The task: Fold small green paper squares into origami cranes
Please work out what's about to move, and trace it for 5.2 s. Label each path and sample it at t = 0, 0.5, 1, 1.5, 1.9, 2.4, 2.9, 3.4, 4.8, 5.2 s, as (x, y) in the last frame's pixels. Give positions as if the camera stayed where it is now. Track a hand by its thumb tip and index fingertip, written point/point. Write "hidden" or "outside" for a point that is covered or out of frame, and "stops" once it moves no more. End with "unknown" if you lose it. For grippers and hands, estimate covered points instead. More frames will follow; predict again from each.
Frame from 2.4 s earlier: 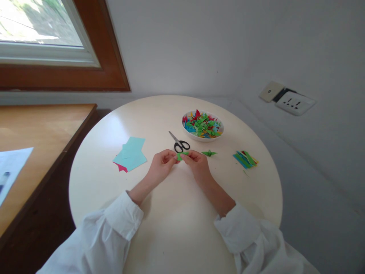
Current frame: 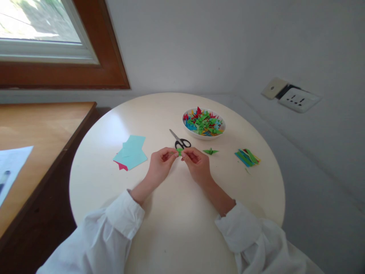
left hand: (179, 154)/(179, 154) (178, 154)/(177, 155) (179, 156)/(176, 156) (180, 154)/(171, 152) (180, 154)/(172, 148) (176, 151)/(173, 148) (180, 154)/(177, 151) (180, 153)/(176, 151) (183, 156)/(180, 155) (182, 155)/(180, 156)

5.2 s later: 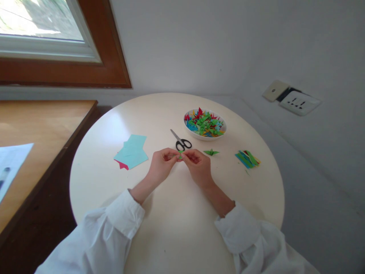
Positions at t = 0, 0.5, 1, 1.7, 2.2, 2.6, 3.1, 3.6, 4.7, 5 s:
left hand: (183, 156)/(181, 156) (185, 158)/(182, 158) (186, 157)/(180, 167) (187, 156)/(184, 159) (183, 153)/(181, 151) (182, 153)/(178, 151) (181, 153)/(178, 151) (182, 155)/(179, 154) (180, 156)/(178, 155) (179, 157)/(177, 156)
right hand: (182, 155)/(183, 155) (183, 153)/(187, 147) (183, 153)/(186, 149) (185, 153)/(187, 149) (184, 153)/(182, 152) (183, 155)/(181, 152) (182, 156)/(179, 155) (183, 155)/(181, 158) (181, 156)/(182, 156) (180, 157)/(185, 154)

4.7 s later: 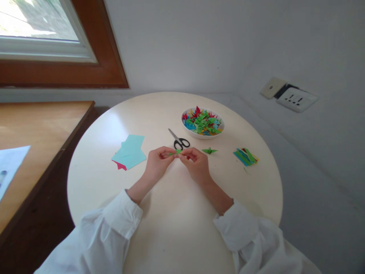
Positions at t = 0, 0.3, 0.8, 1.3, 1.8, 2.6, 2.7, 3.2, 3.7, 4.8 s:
small green folded origami paper: (177, 152) (178, 154) (178, 151) (176, 152) (176, 153) (176, 153) (176, 154) (175, 160) (176, 160) (178, 156)
left hand: (179, 155)/(176, 154) (177, 156)/(175, 155) (181, 155)/(180, 152) (178, 155)/(177, 160) (181, 157)/(179, 162) (179, 152)/(177, 152) (179, 153)/(179, 152) (181, 158)/(182, 160) (180, 156)/(178, 152) (181, 157)/(178, 156)
right hand: (179, 156)/(181, 155) (178, 156)/(183, 153) (180, 153)/(187, 148) (181, 152)/(179, 149) (180, 154)/(179, 154) (179, 156)/(178, 152) (178, 158)/(176, 154) (178, 159)/(178, 159) (178, 159)/(179, 161) (180, 155)/(180, 156)

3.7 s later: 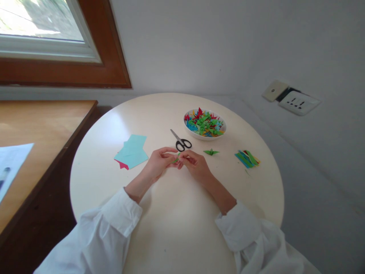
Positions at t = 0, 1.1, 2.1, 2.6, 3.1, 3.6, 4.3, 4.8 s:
small green folded origami paper: (177, 160) (179, 156) (185, 156) (183, 160) (183, 157) (185, 157) (183, 152) (182, 149)
left hand: (181, 156)/(179, 152) (182, 157)/(179, 156) (185, 164)/(177, 159) (186, 160)/(185, 167) (183, 158)/(179, 168) (185, 161)/(179, 170) (182, 158)/(179, 155) (180, 154)/(180, 154)
right hand: (179, 159)/(180, 161) (180, 156)/(181, 156) (180, 155)/(186, 165) (181, 155)/(187, 164) (183, 151)/(188, 164) (181, 153)/(187, 164) (185, 150)/(189, 162) (181, 155)/(181, 155)

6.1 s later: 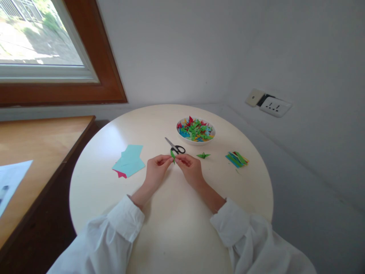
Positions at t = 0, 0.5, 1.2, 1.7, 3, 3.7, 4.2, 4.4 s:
left hand: (175, 158)/(174, 159) (174, 157)/(173, 157) (173, 154)/(172, 153) (172, 154)/(173, 154) (173, 156)/(172, 151) (173, 155)/(171, 153) stops

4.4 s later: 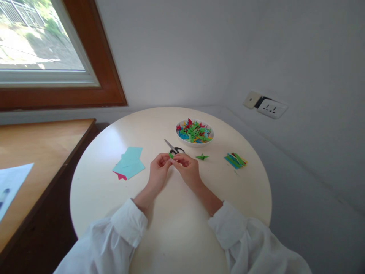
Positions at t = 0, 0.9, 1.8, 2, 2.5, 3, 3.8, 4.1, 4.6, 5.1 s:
left hand: (174, 160)/(171, 157) (176, 161)/(173, 158) (176, 161)/(167, 158) (175, 161)/(168, 157) (176, 160)/(175, 161) (173, 159)/(172, 160) (173, 159)/(171, 165) (173, 159)/(170, 164) (173, 158)/(170, 161) (174, 159)/(173, 161)
right hand: (173, 161)/(173, 160) (177, 160)/(175, 160) (174, 160)/(177, 155) (174, 161)/(176, 157) (174, 162)/(179, 159) (172, 161)/(173, 164) (171, 163)/(171, 168) stops

